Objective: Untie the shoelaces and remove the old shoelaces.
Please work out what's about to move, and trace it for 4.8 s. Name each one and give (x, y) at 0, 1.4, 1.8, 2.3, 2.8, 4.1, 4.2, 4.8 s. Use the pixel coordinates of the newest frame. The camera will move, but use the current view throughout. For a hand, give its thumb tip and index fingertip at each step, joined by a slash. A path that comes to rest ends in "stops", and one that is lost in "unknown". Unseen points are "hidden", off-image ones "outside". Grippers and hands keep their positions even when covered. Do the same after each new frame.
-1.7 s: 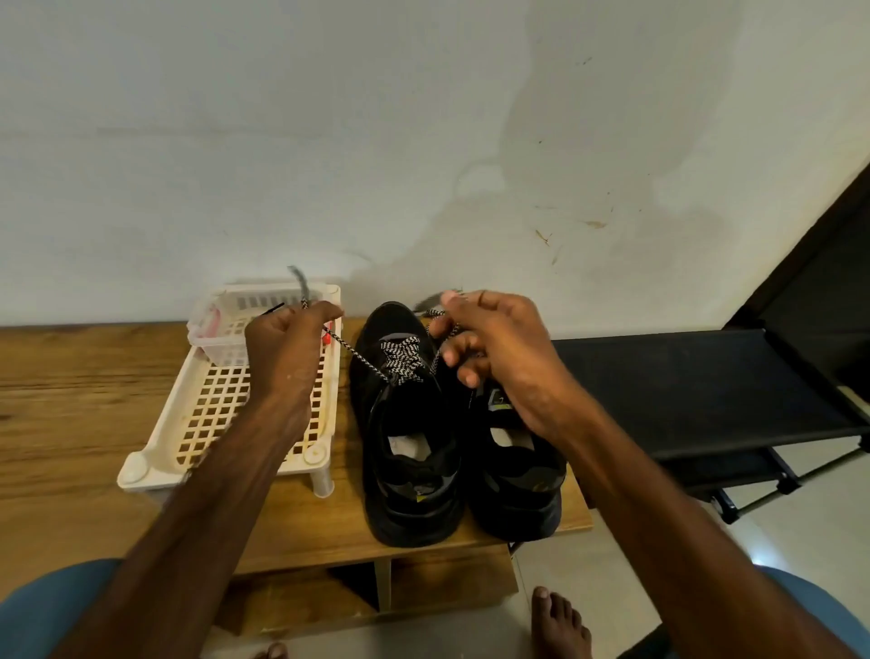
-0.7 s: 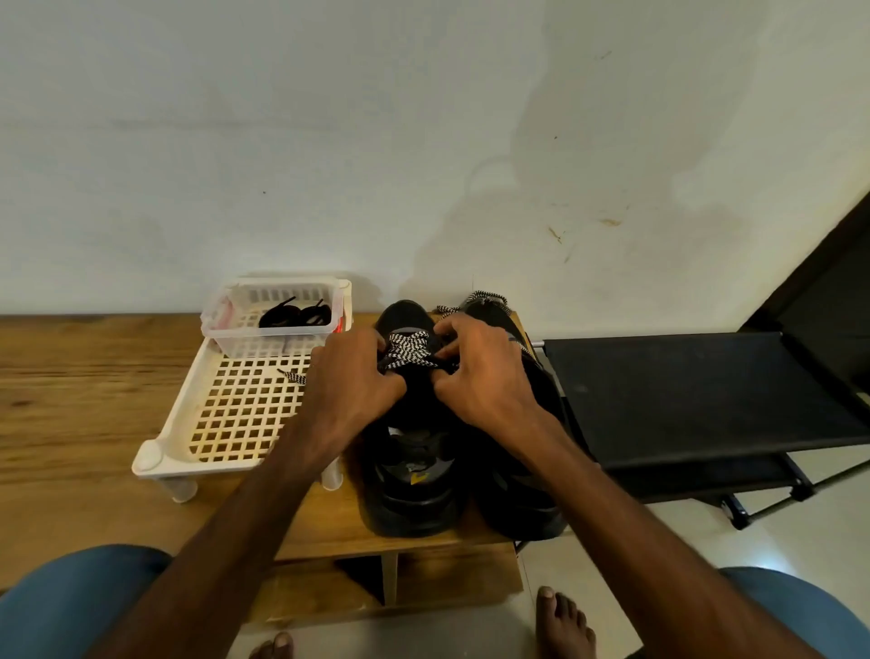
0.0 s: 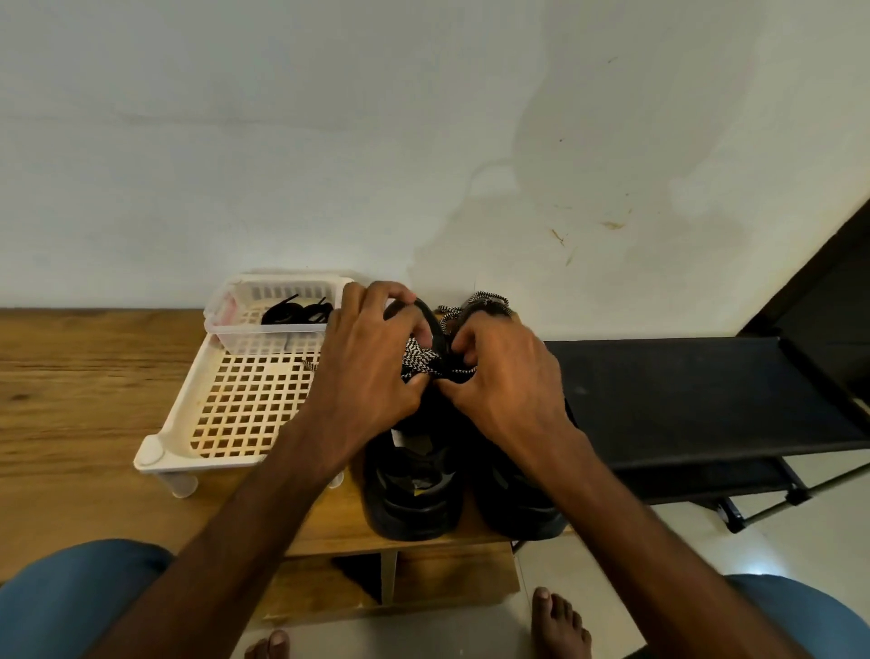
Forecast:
black-and-white patterned shoelace: (420, 359) (415, 352) (415, 351) (404, 346) (417, 350) (417, 348) (410, 346) (411, 344)
left hand: (426, 377)/(425, 339) (422, 345)/(421, 337) (387, 324)/(380, 289) (398, 365)/(396, 364) (386, 352)/(388, 361) (411, 360)/(415, 335) (413, 372)/(419, 342) (380, 320)/(374, 322)
right hand: (434, 377)/(456, 341) (442, 377)/(453, 351) (441, 378)/(454, 357) (413, 366)/(404, 345) (464, 342)/(463, 339) (451, 330)/(445, 315) (420, 371)/(429, 349) (438, 371)/(447, 340)

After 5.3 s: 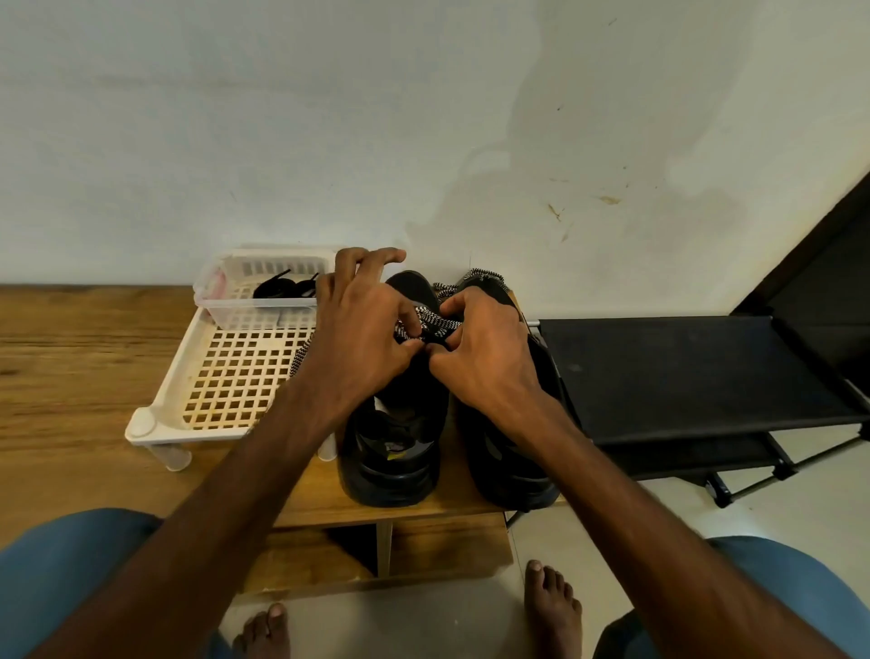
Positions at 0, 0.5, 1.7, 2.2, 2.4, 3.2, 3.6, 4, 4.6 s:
black-and-white patterned shoelace: (428, 322) (401, 317) (413, 317) (403, 313) (409, 317) (403, 317) (381, 310) (402, 314) (392, 314)
left hand: (423, 346)/(422, 328) (349, 264)/(337, 256) (408, 307)/(405, 301) (384, 285)/(380, 285) (395, 292)/(384, 275) (383, 335)/(375, 330) (375, 326)/(379, 328) (366, 329)/(355, 322) (367, 322)/(362, 323)
right hand: (427, 348)/(445, 302) (432, 346)/(452, 299) (435, 349)/(458, 299) (436, 350)/(447, 305) (435, 351)/(443, 309) (435, 340)/(437, 314) (393, 326)/(394, 312) (443, 303)/(440, 307) (402, 329)/(405, 322)

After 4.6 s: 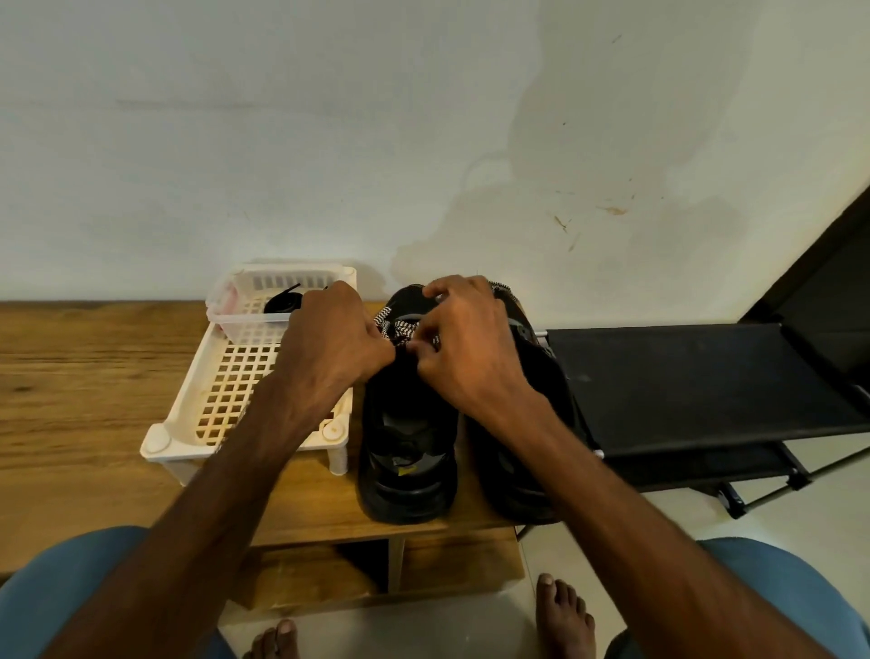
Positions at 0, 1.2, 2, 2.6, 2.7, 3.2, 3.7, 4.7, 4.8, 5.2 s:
black-and-white patterned shoelace: (404, 329) (424, 335) (431, 329) (439, 328) (439, 328) (430, 333) (433, 327) (426, 332) (422, 332) (415, 329)
left hand: (379, 337)/(373, 338) (388, 344)/(384, 339) (416, 320)/(418, 320) (432, 346)/(431, 339) (431, 343)/(432, 341) (417, 310)/(419, 293) (431, 334)/(427, 330) (432, 335)/(403, 325) (415, 340)/(398, 326) (397, 333)/(380, 329)
right hand: (414, 344)/(417, 337) (507, 286)/(517, 279) (457, 353)/(458, 336) (444, 355)/(455, 319) (447, 354)/(457, 320) (452, 356)/(461, 322) (453, 356)/(460, 321) (442, 351)/(442, 337) (435, 348)/(440, 337) (453, 350)/(447, 342)

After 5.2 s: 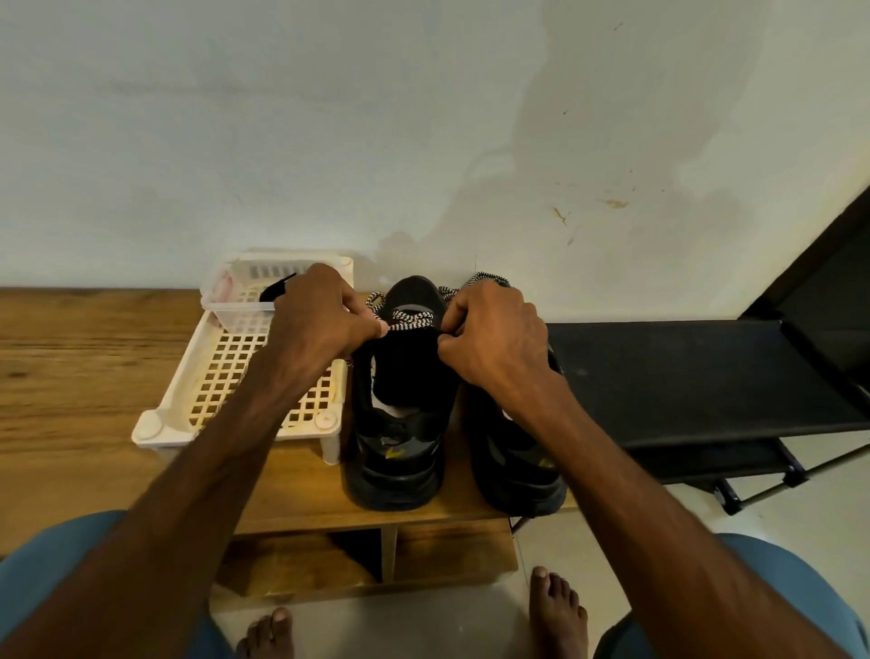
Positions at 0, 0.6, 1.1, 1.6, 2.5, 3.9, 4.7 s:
black sneaker: (404, 394) (396, 397) (399, 394) (397, 395) (395, 396) (405, 415) (402, 417)
black-and-white patterned shoelace: (409, 319) (386, 311) (407, 317) (408, 315) (399, 313) (419, 333) (431, 332)
left hand: (391, 322)/(374, 318) (379, 320)/(381, 319) (371, 322)/(379, 323) (369, 322)/(372, 326) (371, 320)/(373, 319) (425, 344)/(424, 321) (414, 321)/(433, 300)
right hand: (447, 341)/(441, 332) (403, 326)/(397, 319) (426, 308)/(430, 281) (431, 295)/(432, 297) (418, 320)/(424, 312) (430, 346)/(440, 318) (443, 346)/(454, 325)

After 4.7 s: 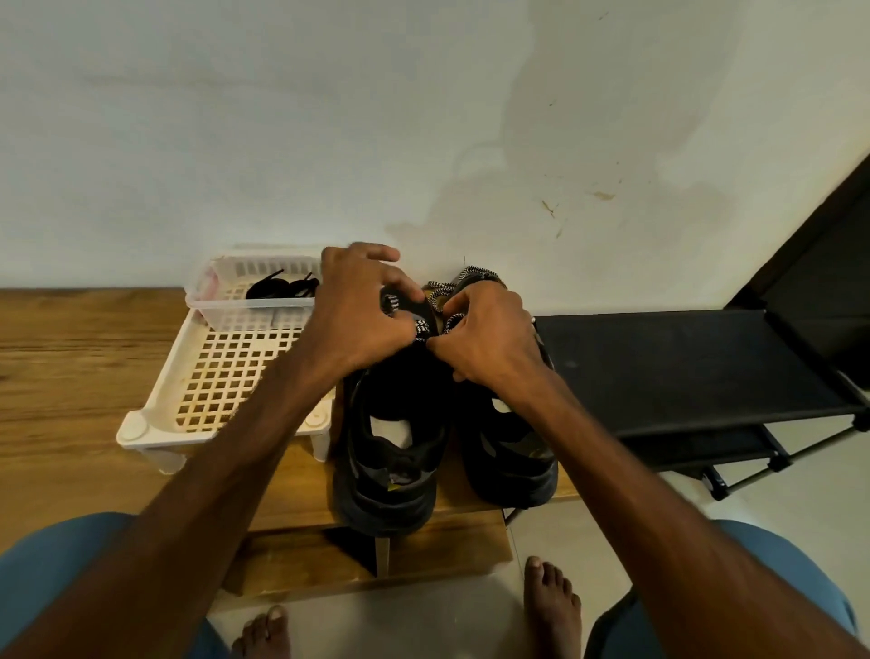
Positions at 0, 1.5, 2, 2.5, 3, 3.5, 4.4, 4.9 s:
black-and-white patterned shoelace: (421, 326) (426, 327) (427, 325) (410, 331) (294, 312) (417, 324) stops
left hand: (404, 316)/(423, 294) (411, 320)/(407, 317) (418, 320)/(415, 273) (389, 285)/(378, 277) (388, 342)/(388, 332) (391, 333)/(387, 319) (393, 328)/(392, 322) (386, 326)/(390, 322)
right hand: (434, 340)/(444, 319) (443, 344)/(451, 311) (445, 345)/(455, 318) (444, 345)/(448, 313) (407, 326)/(404, 315) (464, 321)/(451, 318) (438, 304)/(456, 291) (428, 300)/(424, 297)

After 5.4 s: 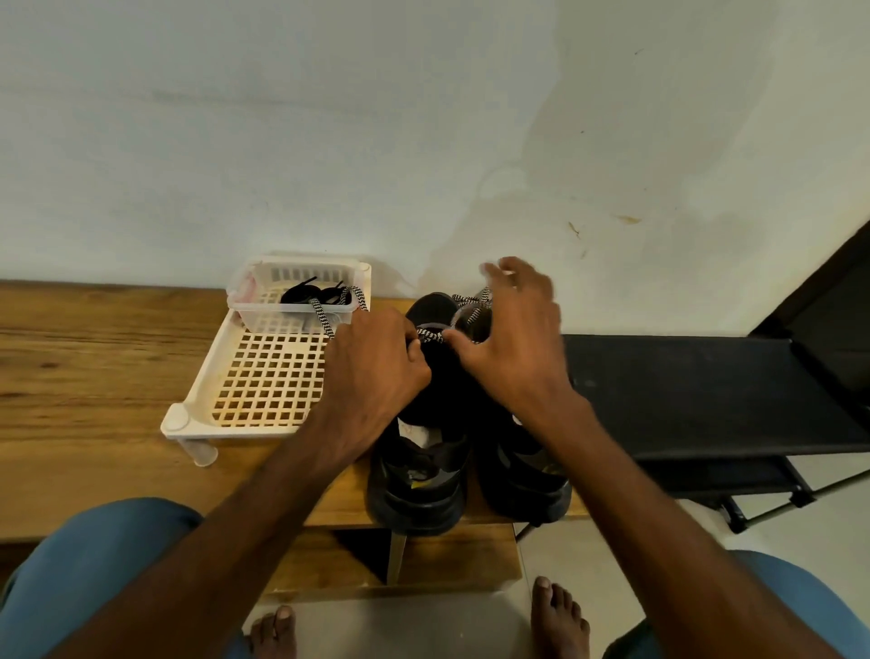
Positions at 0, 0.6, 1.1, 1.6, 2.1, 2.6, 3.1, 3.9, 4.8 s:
black-and-white patterned shoelace: (435, 330) (444, 336) (447, 337) (435, 327) (455, 327) (425, 323) (452, 340) (440, 335) (433, 333)
left hand: (420, 338)/(420, 334) (425, 346)/(440, 312) (433, 339)/(431, 329) (413, 313)/(423, 304) (449, 348)/(450, 335) (385, 255)/(382, 256) (444, 348)/(449, 335) (404, 310)/(397, 262) (400, 265)/(403, 274)
right hand: (449, 329)/(484, 273) (448, 349)/(465, 341) (447, 347)/(467, 350) (467, 354)/(478, 357) (458, 348)/(469, 356) (465, 352)/(477, 347) (457, 350)/(473, 352) (464, 351)/(480, 347) (471, 355)/(484, 349)

